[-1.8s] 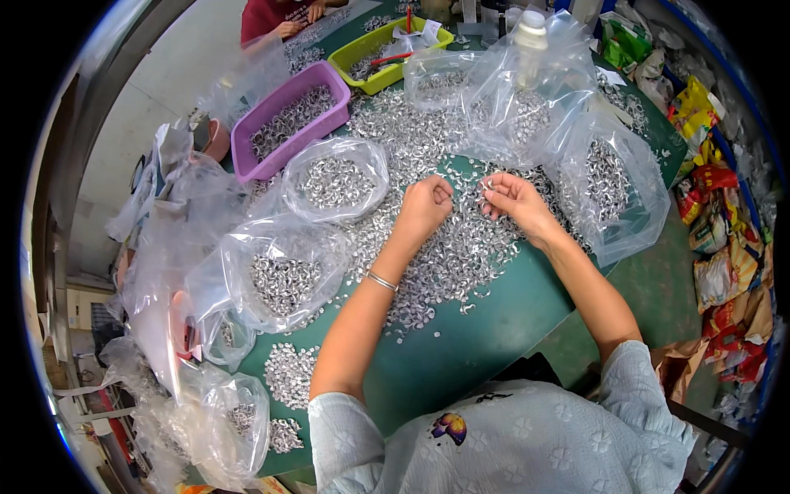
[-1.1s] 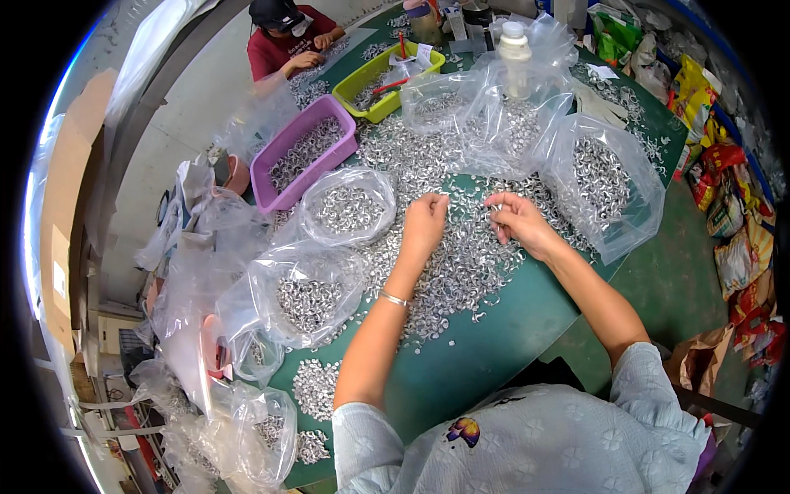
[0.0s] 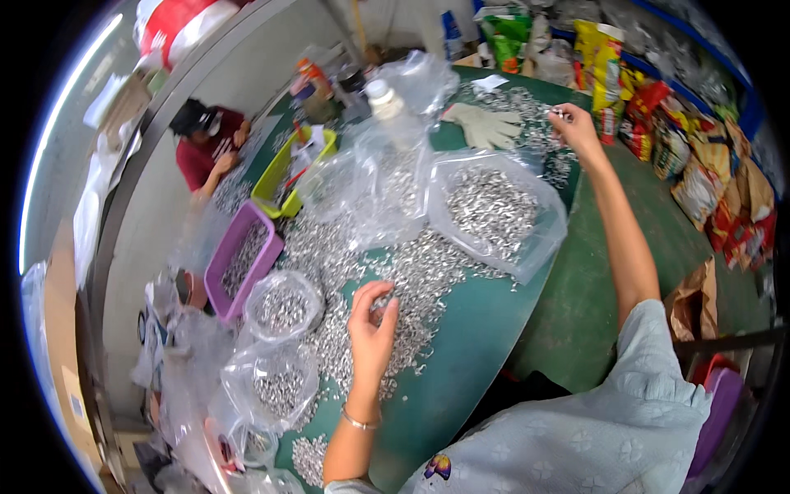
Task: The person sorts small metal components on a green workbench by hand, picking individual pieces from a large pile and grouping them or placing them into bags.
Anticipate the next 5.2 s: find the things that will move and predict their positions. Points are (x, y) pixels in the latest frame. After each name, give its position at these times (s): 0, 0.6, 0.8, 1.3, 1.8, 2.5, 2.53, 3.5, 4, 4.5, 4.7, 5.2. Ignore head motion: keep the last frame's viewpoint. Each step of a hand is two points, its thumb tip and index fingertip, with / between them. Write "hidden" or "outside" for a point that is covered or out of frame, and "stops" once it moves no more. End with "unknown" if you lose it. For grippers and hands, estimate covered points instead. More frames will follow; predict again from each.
left hand: (393, 302)/(391, 287) (368, 277)/(348, 260) (381, 293)/(371, 278) (401, 365)/(390, 342) (385, 385)/(372, 367) (395, 393)/(379, 375) (391, 391)/(373, 374) (388, 370)/(376, 354) (376, 331)/(373, 324) (365, 341)/(357, 331) (362, 339)/(357, 334) (353, 363)/(350, 357)
right hand: (545, 113)/(547, 115) (492, 176)/(483, 167) (432, 314)/(419, 289) (415, 359)/(393, 327) (414, 306)/(395, 286) (430, 327)/(421, 320) (428, 324)/(420, 318) (435, 266)/(426, 262) (423, 284)/(422, 281) (393, 319)/(377, 312) (386, 319)/(380, 314) (368, 335)/(357, 330)

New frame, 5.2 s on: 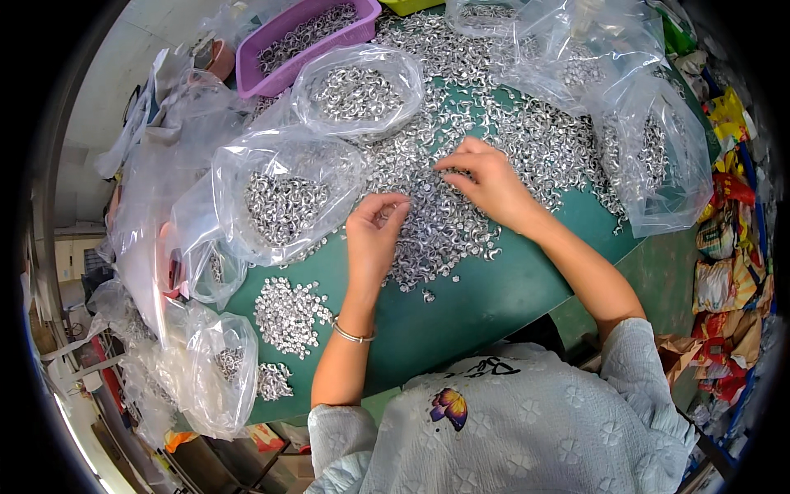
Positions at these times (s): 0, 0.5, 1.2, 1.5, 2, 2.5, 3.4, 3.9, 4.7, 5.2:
silver metal ring: (406, 201) (402, 209) (405, 273) (411, 287) (433, 274) (435, 271) (439, 265) (432, 263) (372, 354) hidden
silver metal ring: hidden hidden hidden hidden (488, 206) (505, 193) (537, 167) (491, 199) hidden hidden
left hand: (405, 207)/(404, 197) (393, 205)/(404, 194) (406, 270)/(414, 257) (429, 279)/(425, 269) (433, 275)/(436, 259) (458, 242)/(465, 219) (435, 245)/(449, 225) (399, 238)/(432, 216) (358, 348)/(355, 322) (341, 294)/(377, 263)
right hand: (446, 181)/(437, 168) (453, 168)/(448, 160) (485, 168)/(480, 164) (490, 171)/(481, 164) (485, 206)/(475, 205) (517, 207)/(504, 210) (537, 159)/(525, 172) (503, 187)/(489, 199) (199, 341)/(215, 343) (395, 322)/(380, 307)

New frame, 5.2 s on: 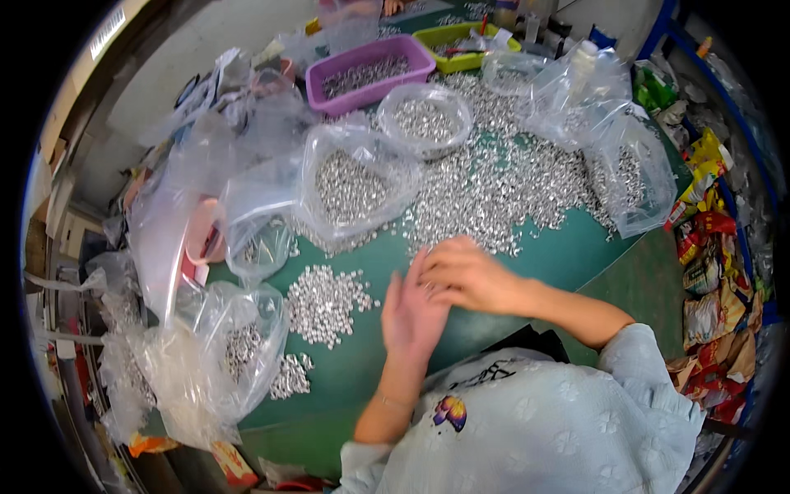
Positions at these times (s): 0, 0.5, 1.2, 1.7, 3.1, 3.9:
left hand: (389, 274)/(423, 249) (444, 256)/(449, 242) (460, 293)/(446, 253) (487, 257)/(473, 225) (440, 296)/(436, 272) (443, 315)/(437, 291)
right hand: (437, 301)/(425, 285) (526, 75)/(526, 73) (479, 262)/(466, 233) (488, 183)/(480, 164) (489, 262)/(484, 248) (472, 301)/(465, 289)

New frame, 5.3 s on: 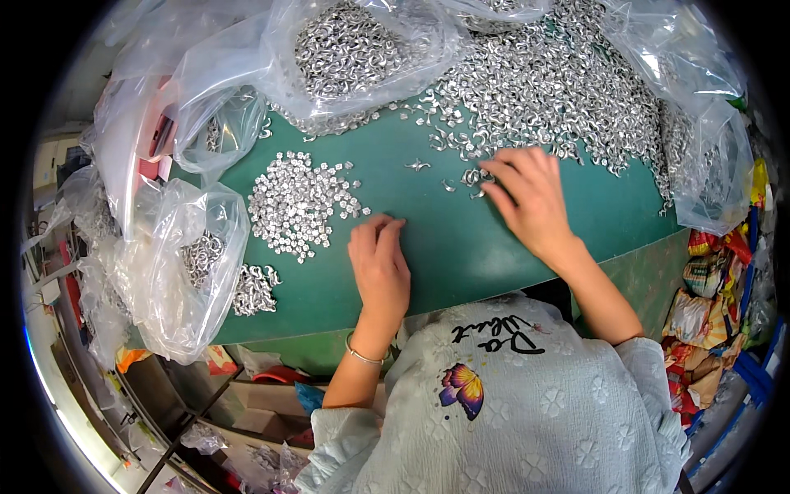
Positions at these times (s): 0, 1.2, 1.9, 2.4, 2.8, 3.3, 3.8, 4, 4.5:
left hand: (394, 235)/(400, 221) (427, 203)/(430, 185) (441, 209)/(441, 182) (485, 229)/(486, 215) (454, 222)/(455, 211) (449, 222)/(447, 199) (455, 234)/(457, 222) (466, 239)/(469, 217) (472, 246)/(479, 228)
right hand: (488, 188)/(489, 172) (510, 197)/(505, 170) (502, 230)/(505, 203) (519, 220)/(522, 206) (511, 221)/(516, 200) (528, 228)/(533, 212) (536, 214)/(538, 204) (497, 232)/(498, 219) (570, 202)/(578, 194)

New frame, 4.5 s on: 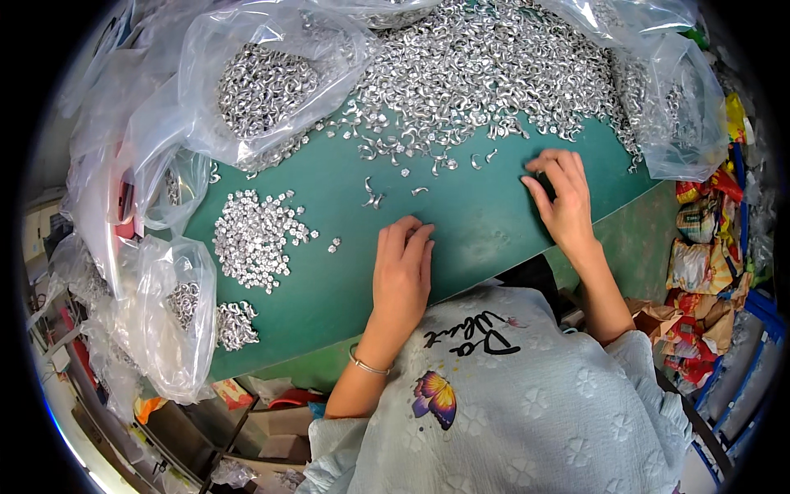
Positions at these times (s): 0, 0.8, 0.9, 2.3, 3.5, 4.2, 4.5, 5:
small bunch of curved metal pieces: (420, 237) (418, 243) (418, 243) (403, 246) (386, 246) (395, 252) stops
left hand: (429, 246)/(431, 227) (417, 252)/(414, 232) (423, 253)/(415, 229) (408, 251)/(399, 235) (402, 254)/(402, 241) (398, 254)/(394, 239) (402, 256)/(398, 239) (393, 256)/(392, 242)
right hand: (526, 179)/(532, 169) (467, 203)/(464, 182) (445, 239)/(438, 219) (522, 176)/(520, 156) (468, 171)/(464, 153) (545, 173)/(550, 155) (473, 176)/(473, 156) (495, 194)/(491, 186)

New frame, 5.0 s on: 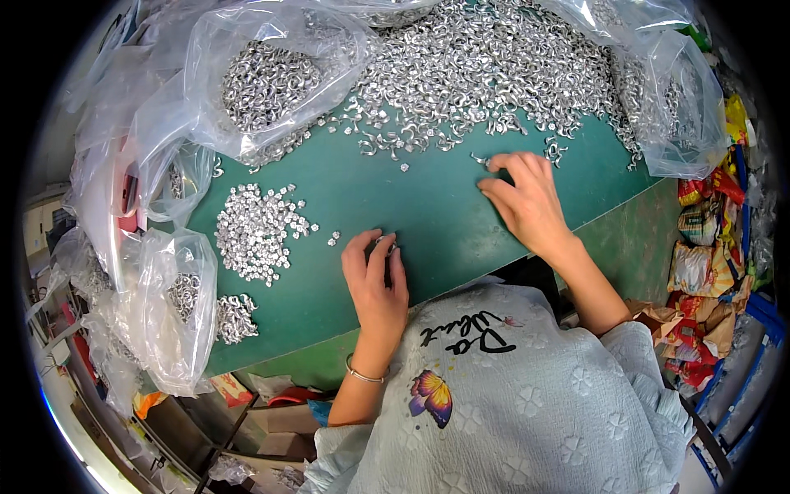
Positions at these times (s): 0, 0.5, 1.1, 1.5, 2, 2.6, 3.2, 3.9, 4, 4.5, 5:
left hand: (391, 251)/(390, 237) (391, 255)/(389, 238) (405, 260)/(403, 228) (418, 250)/(422, 227) (426, 245)/(431, 220) (411, 247)/(411, 231) (404, 256)/(403, 238) stops
right hand: (493, 190)/(488, 182) (463, 173)/(462, 159) (426, 232)/(416, 223) (465, 177)/(463, 169) (448, 165)/(439, 148) (447, 200)/(436, 171) (548, 168)/(552, 154) (488, 206)/(479, 189) (485, 193)/(480, 167) (429, 245)/(419, 202) (494, 248)/(491, 208)

